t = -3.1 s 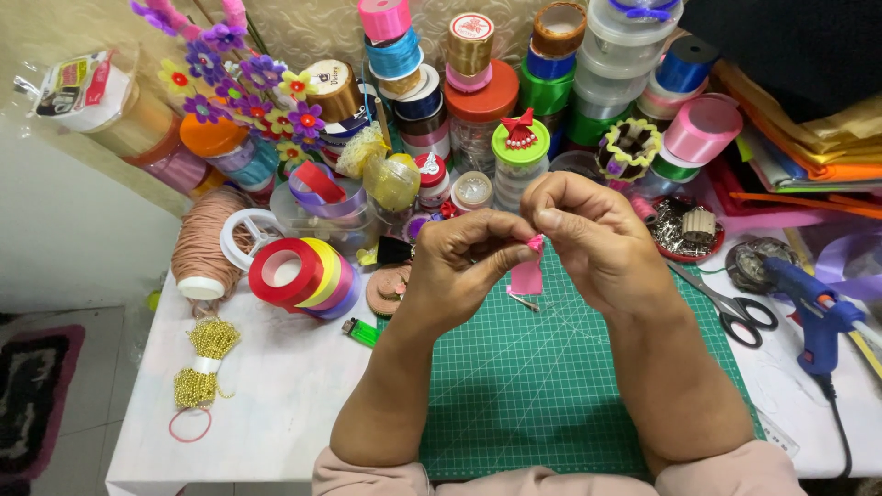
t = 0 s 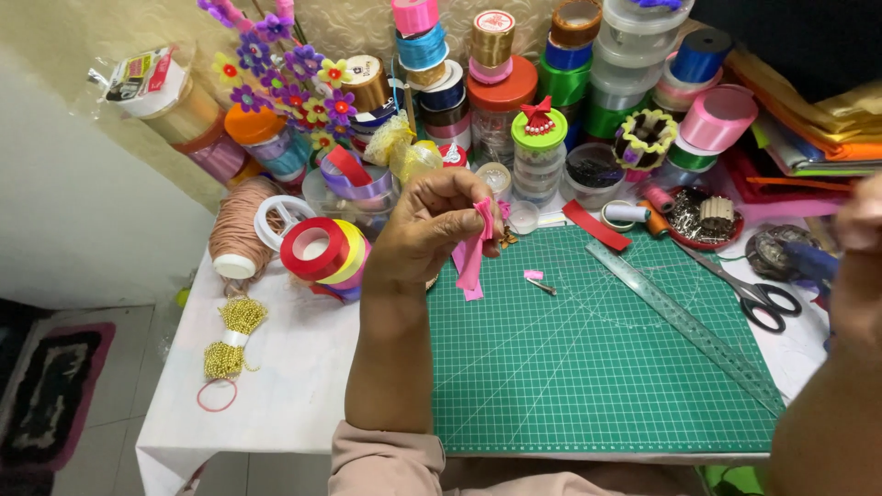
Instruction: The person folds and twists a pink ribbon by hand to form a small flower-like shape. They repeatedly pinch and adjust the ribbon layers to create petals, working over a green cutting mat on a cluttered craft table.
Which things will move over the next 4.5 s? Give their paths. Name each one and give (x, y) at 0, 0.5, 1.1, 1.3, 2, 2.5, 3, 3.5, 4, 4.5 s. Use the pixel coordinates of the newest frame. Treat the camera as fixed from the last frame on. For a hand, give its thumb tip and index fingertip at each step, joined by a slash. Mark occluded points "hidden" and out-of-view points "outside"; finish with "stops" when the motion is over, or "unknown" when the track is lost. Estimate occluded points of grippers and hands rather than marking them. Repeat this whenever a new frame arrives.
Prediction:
folded pink ribbon: (477, 241) (490, 245) (490, 250) (492, 250) (495, 263) (492, 262) (495, 253) (499, 258) (496, 253) (503, 261)
sewing needle with thread: hidden (510, 211) (512, 219) (512, 219) (522, 228) (524, 225) (524, 217) (527, 221) (525, 216) (533, 222)
left hand: (477, 218)/(487, 209) (489, 230)/(503, 225) (490, 234)/(502, 232) (491, 233)/(503, 233) (501, 246)/(512, 242) (507, 243)/(511, 241) (508, 229)/(514, 230) (513, 233)/(518, 232) (510, 229)/(513, 230) (519, 235)/(522, 235)
right hand: outside/(877, 215) (528, 218)/(518, 211) (526, 225)/(521, 214) (527, 225)/(522, 214) (542, 219)/(536, 219) (541, 221)/(534, 219) (533, 210)/(534, 211) (539, 212)/(541, 219) (533, 210)/(538, 216) (540, 215)/(544, 219)

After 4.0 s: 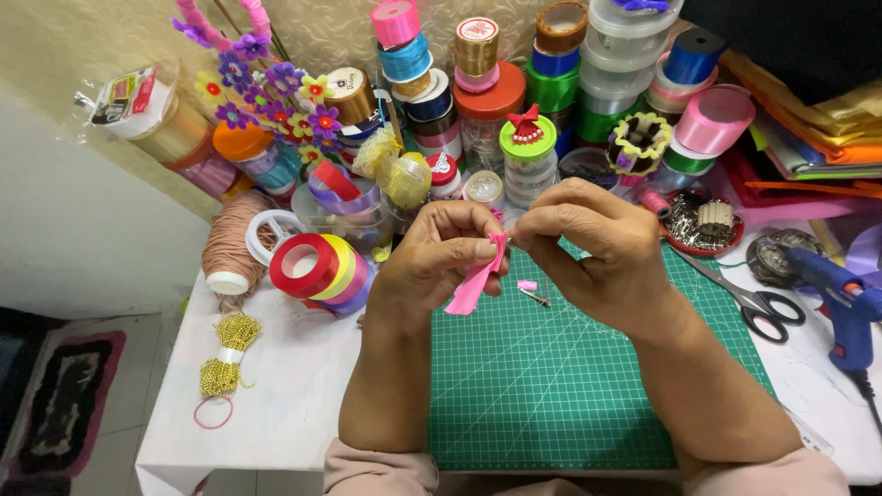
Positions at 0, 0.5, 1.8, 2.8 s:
folded pink ribbon: (482, 271) (490, 279) (513, 262) (516, 255)
left hand: (495, 247)/(499, 247) (506, 253)/(509, 251) (518, 234)/(515, 229) (525, 224)/(523, 221)
right hand: (517, 229)/(522, 235) (524, 234)/(529, 238) (524, 229)/(525, 220) (519, 220)/(516, 218)

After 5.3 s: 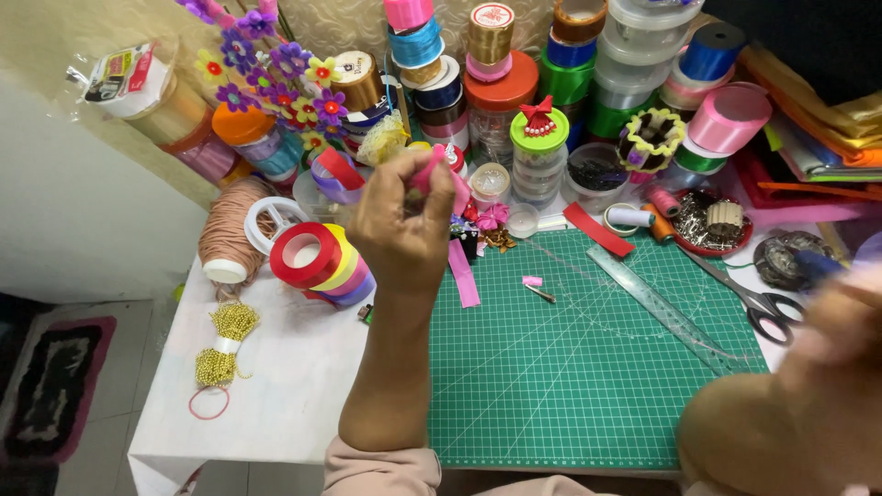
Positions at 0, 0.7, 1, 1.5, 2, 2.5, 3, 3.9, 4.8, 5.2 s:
folded pink ribbon: (438, 174) (544, 206) (543, 201) (544, 196) (531, 225) (533, 212) (527, 213) (531, 253) (529, 236) (502, 229)
sewing needle with thread: hidden hidden hidden (552, 193) (557, 208) hidden hidden (554, 215) (553, 209) (519, 212)
left hand: (440, 165)/(432, 164) (541, 217)/(535, 204) (545, 208)/(533, 198) (547, 205)/(537, 193) (543, 221)/(537, 211) (547, 229)/(524, 170) (550, 228)/(518, 164) (542, 229)/(545, 227) (534, 213)/(544, 209) (513, 194)/(514, 188)
right hand: outside (545, 205)/(548, 200) (548, 196)/(546, 196) (546, 188)/(550, 193) (545, 216)/(542, 197) (552, 187)/(549, 190) (542, 191)/(543, 194) (542, 221)/(530, 207) (525, 237)/(521, 208) (524, 225)/(522, 230)

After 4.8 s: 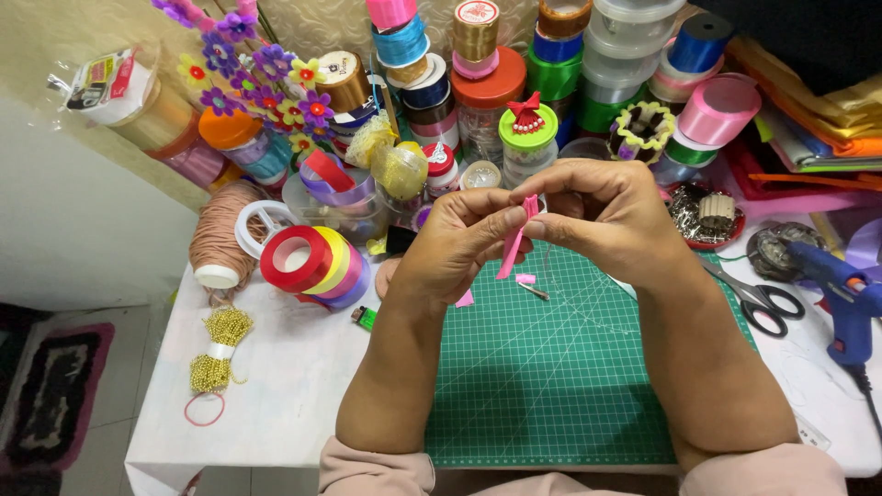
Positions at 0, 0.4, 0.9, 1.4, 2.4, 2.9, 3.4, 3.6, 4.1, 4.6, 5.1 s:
folded pink ribbon: (520, 231) (492, 225) (492, 213) (498, 217) (507, 202) (503, 197) (500, 198) (500, 198) (509, 197) (504, 200) (505, 204)
sewing needle with thread: (542, 204) (509, 207) (527, 178) (509, 185) stops
left hand: (524, 208)/(534, 204) (502, 189)/(503, 184) (493, 179)/(488, 173) (490, 187)/(489, 184) (503, 193)/(507, 185) (511, 194)/(503, 184) (508, 196)/(500, 185) (507, 197)/(499, 186) (517, 199)/(504, 190) (511, 195)/(496, 187) (507, 198)/(500, 192)
right hand: (514, 233)/(510, 204) (513, 221)/(512, 225) (547, 189)/(541, 167) (527, 198)/(523, 179) (531, 198)/(522, 180) (531, 197)/(525, 181) (524, 198)/(523, 190) stops

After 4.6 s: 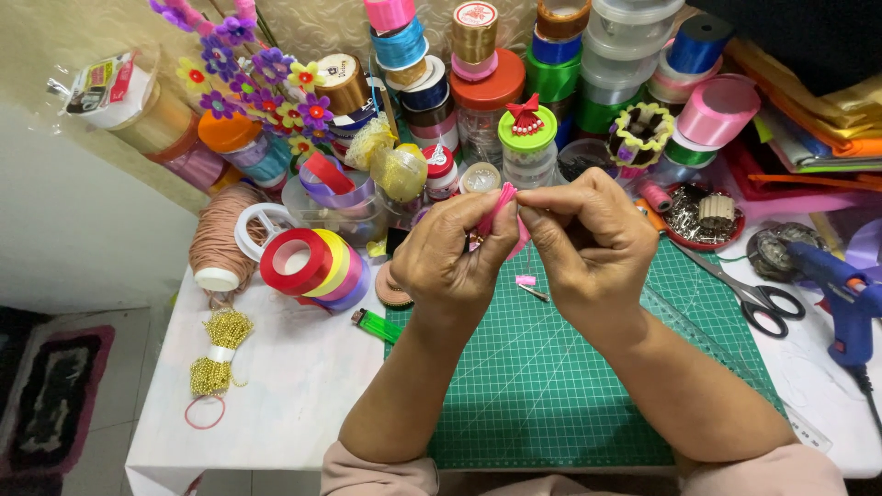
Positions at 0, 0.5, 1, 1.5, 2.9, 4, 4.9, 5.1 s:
left hand: (510, 202)/(495, 194) (506, 204)/(499, 198) (510, 206)/(502, 196) (518, 207)/(505, 195) stops
right hand: (522, 206)/(524, 198) (524, 208)/(521, 195) (525, 207)/(525, 197) (531, 206)/(528, 197) (536, 190)/(523, 194) (525, 196)/(523, 192) (518, 202)/(518, 195) (515, 202)/(515, 197)

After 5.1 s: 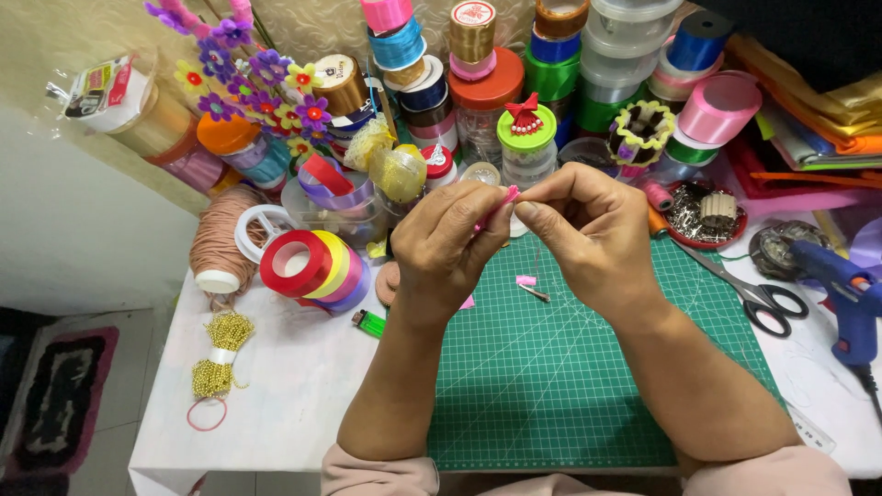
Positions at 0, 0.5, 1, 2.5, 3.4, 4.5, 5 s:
folded pink ribbon: (507, 198) (492, 196) (500, 193) (505, 233) (511, 237) (497, 267) (463, 270)
sewing needle with thread: (517, 201) (513, 193) (516, 194) (519, 189) (521, 182) (606, 155) (807, 125)
left hand: (512, 197)/(509, 194) (505, 186)/(504, 182) (505, 186)/(508, 184) (514, 214)/(514, 202) (523, 214)/(526, 202) (509, 234)/(518, 227) (475, 238)/(486, 236)
right hand: (514, 200)/(514, 195) (516, 197)/(516, 190) (526, 192)/(523, 190) (522, 234)/(525, 198) (527, 208)/(532, 198) (624, 132)/(623, 138) (868, 57)/(861, 72)

